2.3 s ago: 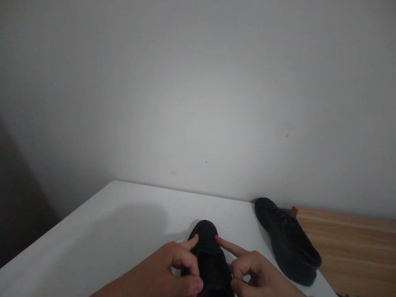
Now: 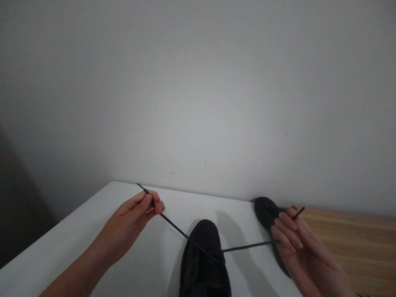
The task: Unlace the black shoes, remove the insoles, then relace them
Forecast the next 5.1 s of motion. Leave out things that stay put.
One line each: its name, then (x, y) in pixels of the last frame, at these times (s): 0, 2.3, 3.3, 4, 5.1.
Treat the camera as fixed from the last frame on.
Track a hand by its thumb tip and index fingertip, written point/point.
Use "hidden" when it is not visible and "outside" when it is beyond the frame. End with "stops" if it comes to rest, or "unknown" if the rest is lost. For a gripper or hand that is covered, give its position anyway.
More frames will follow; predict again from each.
black leather shoe: (205, 266) (209, 268) (210, 277) stops
black shoelace: (207, 252) (210, 255) (223, 270) (210, 260) (211, 261)
left hand: (153, 194)/(157, 204) (196, 278)/(203, 278) (199, 233)/(205, 243) (195, 268)/(188, 286) (200, 257)/(197, 273)
right hand: (295, 216)/(289, 214) (234, 278)/(219, 277) (266, 237)/(255, 244) unknown

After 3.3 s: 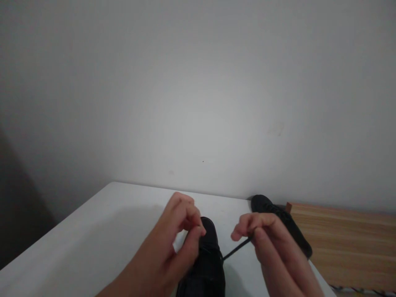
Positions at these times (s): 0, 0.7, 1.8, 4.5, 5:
black shoelace: (217, 257) (207, 253) (208, 253) stops
left hand: (195, 226)/(200, 235) (193, 260)/(186, 276) (197, 249)/(194, 264) (189, 262)/(189, 274) (188, 274)/(201, 268)

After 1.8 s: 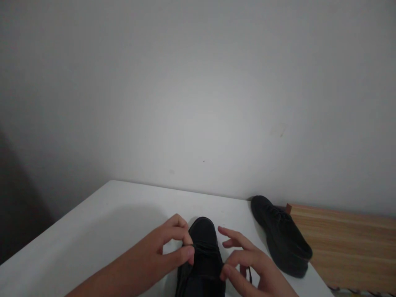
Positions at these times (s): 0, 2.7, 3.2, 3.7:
black shoelace: (207, 254) (205, 258) (206, 257) (215, 258)
left hand: (197, 250)/(194, 265) (188, 263)/(188, 275) (186, 275)/(200, 269) (199, 257)/(205, 272)

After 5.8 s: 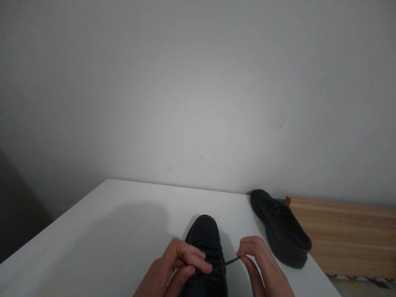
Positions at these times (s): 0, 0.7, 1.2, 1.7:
black shoelace: (215, 264) (220, 257) (222, 262) (220, 266)
left hand: (196, 257)/(199, 265) (217, 266)/(218, 271) (213, 264)/(214, 269) (205, 273)/(209, 273)
right hand: (243, 257)/(239, 261) (220, 263)/(218, 258) (233, 264)/(231, 271) unknown

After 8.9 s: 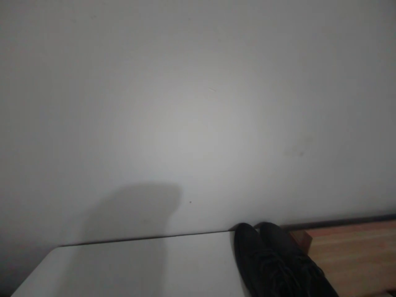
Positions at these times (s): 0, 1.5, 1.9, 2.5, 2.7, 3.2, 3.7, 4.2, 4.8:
black leather shoe: (260, 268) (270, 290) outside hidden hidden hidden hidden hidden hidden
black shoelace: (267, 264) (267, 264) (267, 264) outside outside outside outside outside outside

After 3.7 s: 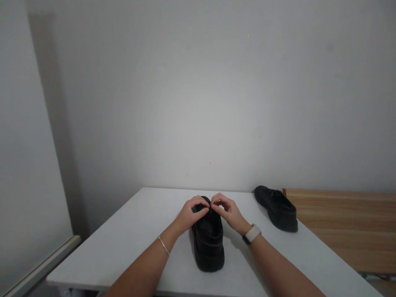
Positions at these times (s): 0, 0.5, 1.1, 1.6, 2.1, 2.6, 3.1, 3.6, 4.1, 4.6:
left hand: (210, 209)/(210, 209) (209, 208)/(209, 208) (196, 201)/(196, 212) (202, 208)/(199, 210) (203, 211)/(200, 213) (203, 212)/(199, 211) (200, 206)/(196, 210) (200, 208)/(197, 210) (200, 212)/(197, 210) (199, 206)/(196, 209)
right hand: (212, 205)/(212, 207) (214, 201)/(216, 203) (219, 198)/(214, 203) (216, 205)/(217, 208) (216, 207)/(217, 211) (217, 205)/(217, 207) (219, 205)/(220, 210) (221, 204)/(221, 209) (220, 211)/(221, 212) (223, 201)/(223, 207)

